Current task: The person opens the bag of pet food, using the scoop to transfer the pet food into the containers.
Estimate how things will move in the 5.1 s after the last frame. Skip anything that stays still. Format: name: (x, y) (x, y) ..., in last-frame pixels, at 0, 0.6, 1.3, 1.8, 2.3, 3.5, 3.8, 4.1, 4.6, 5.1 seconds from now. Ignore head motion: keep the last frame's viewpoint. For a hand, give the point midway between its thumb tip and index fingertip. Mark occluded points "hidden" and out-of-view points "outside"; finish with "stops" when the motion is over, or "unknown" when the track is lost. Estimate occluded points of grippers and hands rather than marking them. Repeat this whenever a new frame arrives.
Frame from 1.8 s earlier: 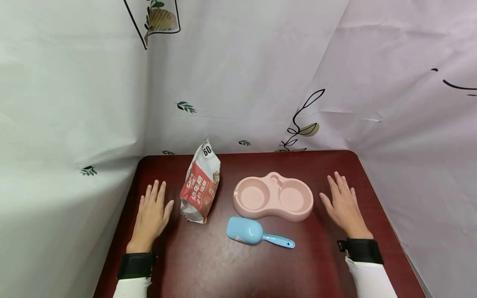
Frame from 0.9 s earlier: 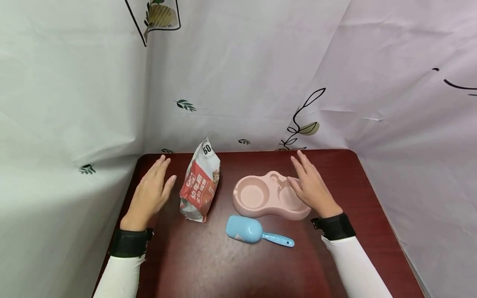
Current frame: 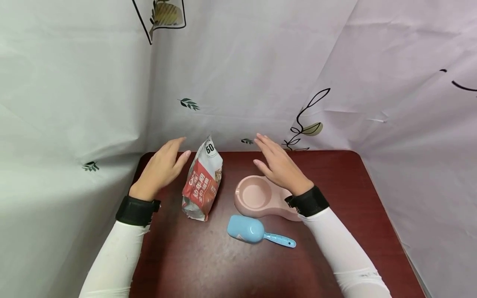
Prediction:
left hand: (186, 146) (196, 136) (205, 139) (207, 141) (206, 141) (208, 142) (211, 141) stops
right hand: (256, 150) (237, 147) (214, 147) (208, 144) (206, 142) (210, 141) stops

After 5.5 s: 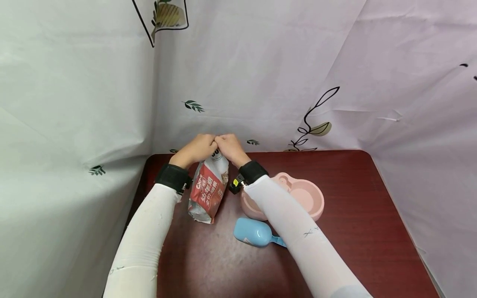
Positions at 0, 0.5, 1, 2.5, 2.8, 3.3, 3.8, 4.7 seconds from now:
left hand: (218, 144) (216, 144) (214, 144) (209, 150) (209, 151) (210, 150) (211, 158) (203, 163)
right hand: (219, 143) (219, 142) (215, 146) (218, 150) (221, 153) (211, 159) (208, 162) (213, 166)

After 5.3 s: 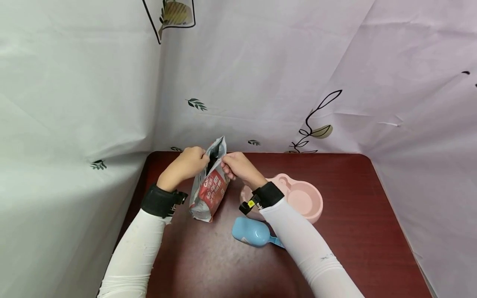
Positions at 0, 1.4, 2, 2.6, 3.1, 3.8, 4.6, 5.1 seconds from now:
red and white pet food bag: (209, 182) (218, 180) (220, 180) (217, 178) (213, 173) (211, 172) (210, 175) (209, 178)
left hand: (202, 160) (197, 156) (201, 156) (204, 154) (207, 150) (212, 154) (216, 159) (216, 164)
right hand: (222, 164) (252, 165) (240, 169) (236, 172) (225, 176) (228, 175) (271, 186) (291, 208)

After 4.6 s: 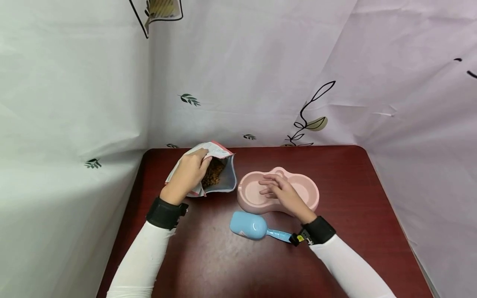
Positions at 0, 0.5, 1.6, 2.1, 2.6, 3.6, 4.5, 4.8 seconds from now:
blue plastic scoop: (256, 228) (256, 228) (257, 228) (254, 230) (253, 227) (252, 227) (252, 223) (254, 217)
left hand: (210, 155) (210, 159) (208, 165) stops
right hand: (266, 180) (286, 201) (274, 236) (271, 236) (268, 237) (266, 240) (266, 238) (271, 233)

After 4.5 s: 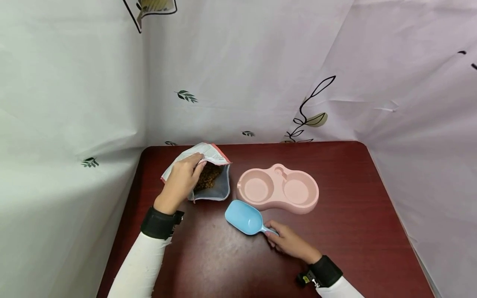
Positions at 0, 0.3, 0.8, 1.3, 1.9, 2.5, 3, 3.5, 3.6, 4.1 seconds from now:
blue plastic scoop: (250, 221) (253, 215) (258, 198) (252, 192) (234, 190) (223, 183) (221, 184) (219, 183) (218, 183) (215, 182)
right hand: (266, 236) (270, 230) (277, 212) (274, 204) (251, 199) (236, 192) (233, 190) (228, 189) (227, 188) (222, 187)

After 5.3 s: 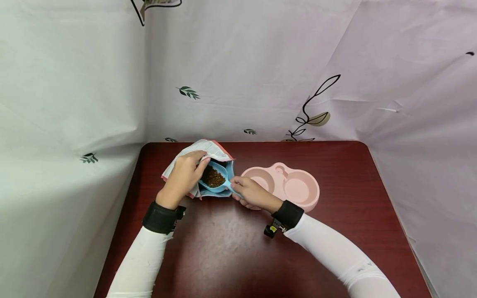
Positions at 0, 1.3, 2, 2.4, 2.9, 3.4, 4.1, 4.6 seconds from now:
blue plastic scoop: (219, 180) (271, 182) (285, 188) (282, 189) (282, 186) (279, 179) (272, 174) (243, 184)
scoopful of brown kibble: (212, 177) (262, 178) (278, 187) (273, 188) (260, 185) (255, 187) (255, 187) hidden
right hand: (230, 189) (293, 191) (305, 195) (300, 194) (297, 188) (292, 185) (293, 185) (264, 191)

